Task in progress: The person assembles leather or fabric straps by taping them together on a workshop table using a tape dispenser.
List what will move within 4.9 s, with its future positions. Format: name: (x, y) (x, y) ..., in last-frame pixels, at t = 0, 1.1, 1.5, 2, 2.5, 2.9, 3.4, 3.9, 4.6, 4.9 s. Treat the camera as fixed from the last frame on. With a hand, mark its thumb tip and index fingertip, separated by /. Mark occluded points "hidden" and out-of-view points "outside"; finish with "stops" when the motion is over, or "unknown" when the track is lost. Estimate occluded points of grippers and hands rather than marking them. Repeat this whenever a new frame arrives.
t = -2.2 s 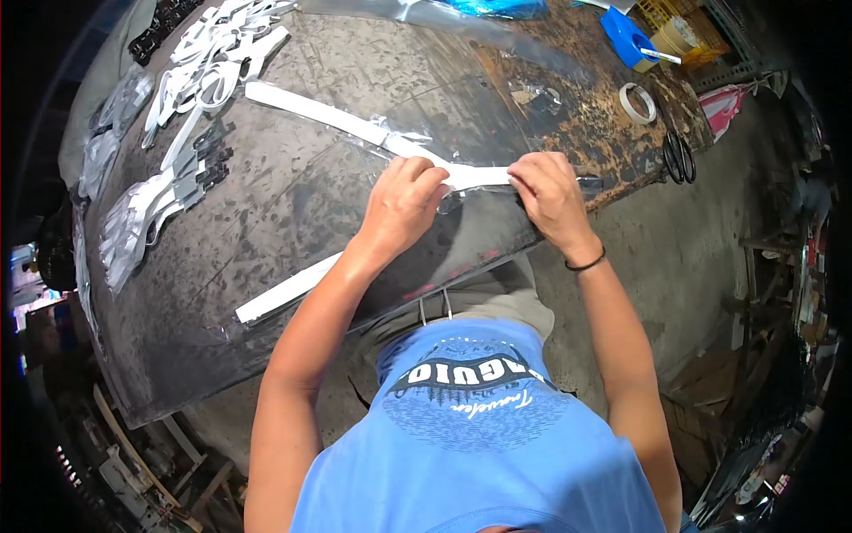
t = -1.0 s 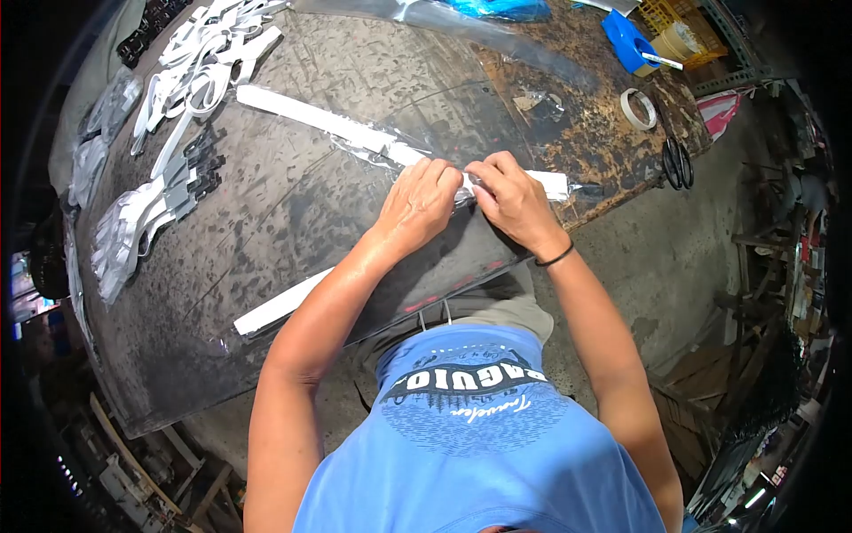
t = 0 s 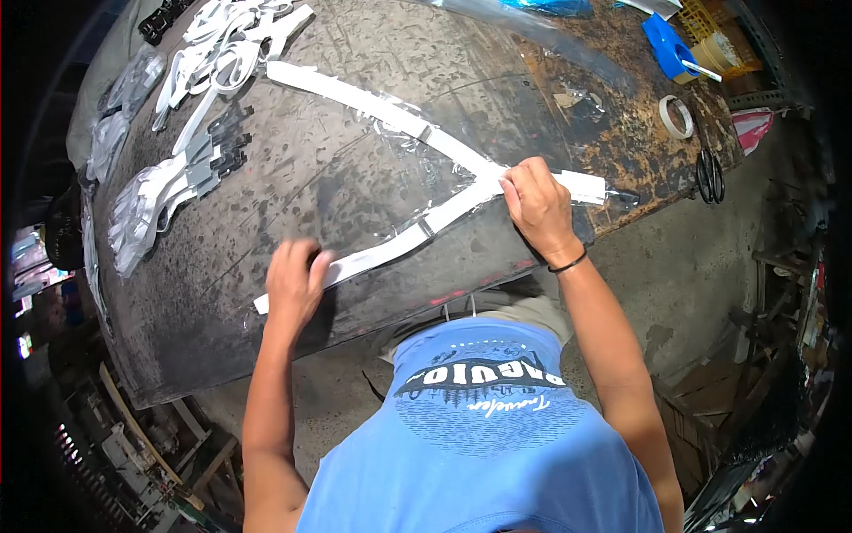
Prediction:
left hand: (330, 256)/(317, 248) (491, 186)/(496, 175) (490, 182)/(491, 180) (490, 183)/(495, 177) (492, 186)/(496, 176) (492, 185)/(494, 177) (494, 185)/(494, 177) (487, 208)/(494, 195) (480, 208)/(496, 185) (483, 208)/(498, 183)
right hand: (504, 184)/(511, 181) (507, 172)/(514, 174) (517, 182)/(517, 171) (514, 174)/(515, 173) (512, 184)/(513, 178) (516, 188)/(515, 176) (510, 183)/(512, 178) (506, 180)/(513, 176) (527, 184)/(525, 173) (517, 188)/(518, 181)

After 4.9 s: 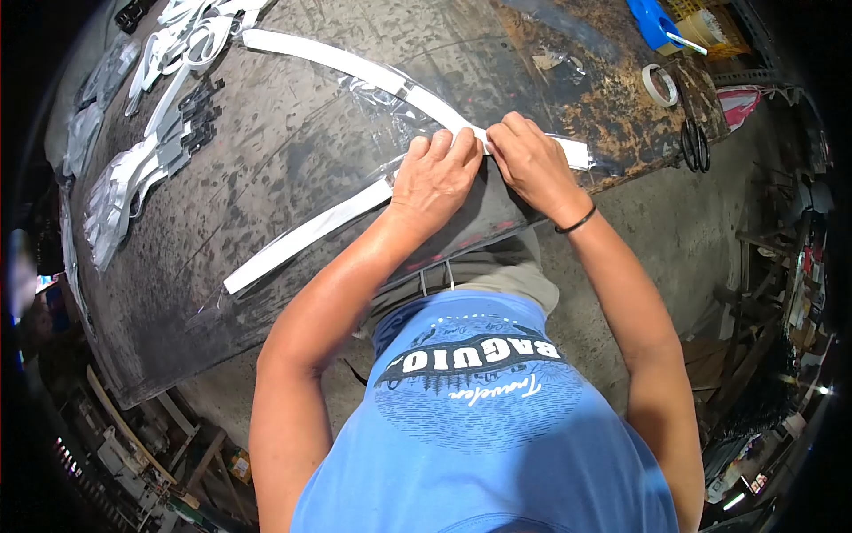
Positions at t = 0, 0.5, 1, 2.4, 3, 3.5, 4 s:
left hand: (459, 168)/(475, 142) (477, 180)/(480, 143) stops
right hand: (495, 147)/(496, 138) (486, 134)/(497, 133) (569, 245)/(566, 248) (521, 245)/(522, 235) (518, 249)/(521, 245) (564, 227)/(568, 224) (503, 146)/(511, 132)

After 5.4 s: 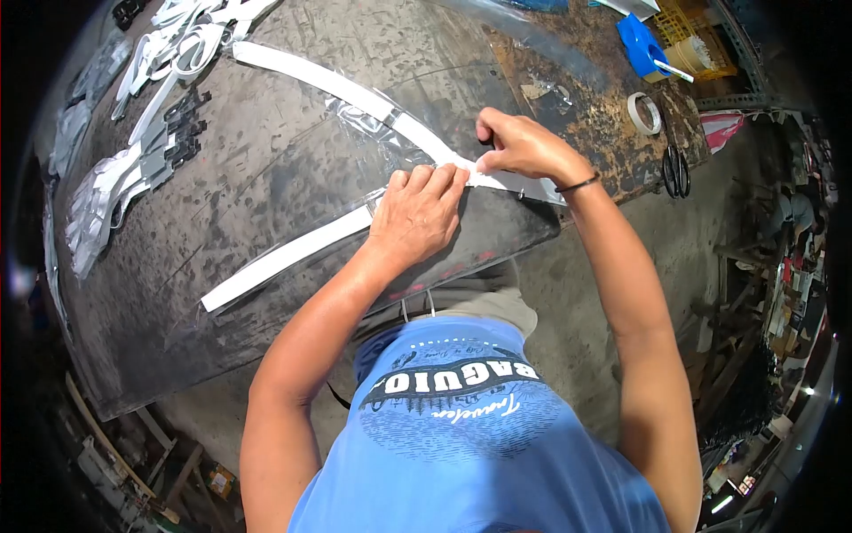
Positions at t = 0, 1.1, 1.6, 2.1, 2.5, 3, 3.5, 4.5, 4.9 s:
small strip of clear tape: hidden hidden hidden hidden hidden hidden hidden (543, 304) (541, 262)
left hand: (448, 211)/(465, 170) (454, 181)/(459, 152) (455, 181)/(461, 155) (457, 187)/(465, 154) (453, 180)/(465, 154) (470, 187)/(478, 158) (430, 181)/(422, 153) (512, 307)/(513, 282) (521, 267)/(515, 265)
right hand: (480, 167)/(492, 137) (500, 181)/(499, 167) (478, 171)/(478, 160) (494, 182)/(493, 162) (483, 181)/(481, 163) (593, 215)/(597, 205) (531, 314)/(528, 318) (559, 311)/(561, 308) (561, 266)/(568, 230)

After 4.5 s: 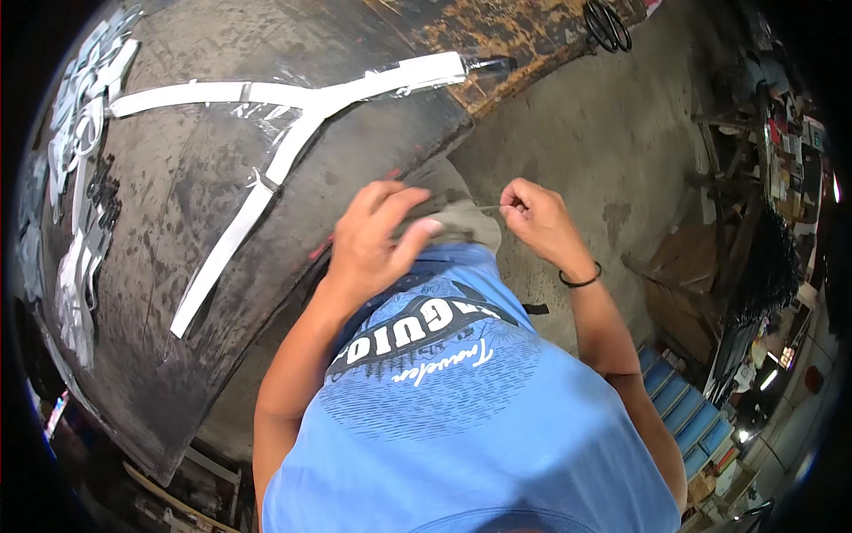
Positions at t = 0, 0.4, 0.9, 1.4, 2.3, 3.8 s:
small strip of clear tape: (487, 208) (445, 160) (350, 115) (319, 88) (313, 108) (315, 120)
left hand: (432, 223)/(422, 194) (423, 174)/(417, 174) (341, 153)/(325, 122) (304, 122)/(304, 113) unknown
right hand: (508, 210)/(510, 206) (466, 154)/(459, 110) (373, 114)/(377, 107) (324, 66)/(333, 61) (318, 101)/(322, 92) (327, 115)/(335, 89)

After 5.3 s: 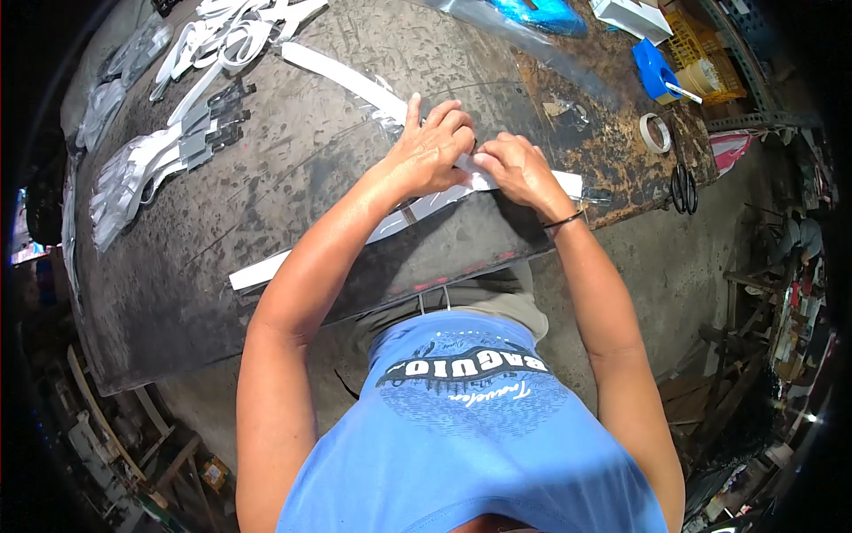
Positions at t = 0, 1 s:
white Y-shaped strap in clear plastic wrap: (471, 171) (500, 174)
left hand: (461, 182)/(464, 150) (535, 174)/(527, 119)
right hand: (481, 165)/(482, 161) (689, 212)/(682, 210)

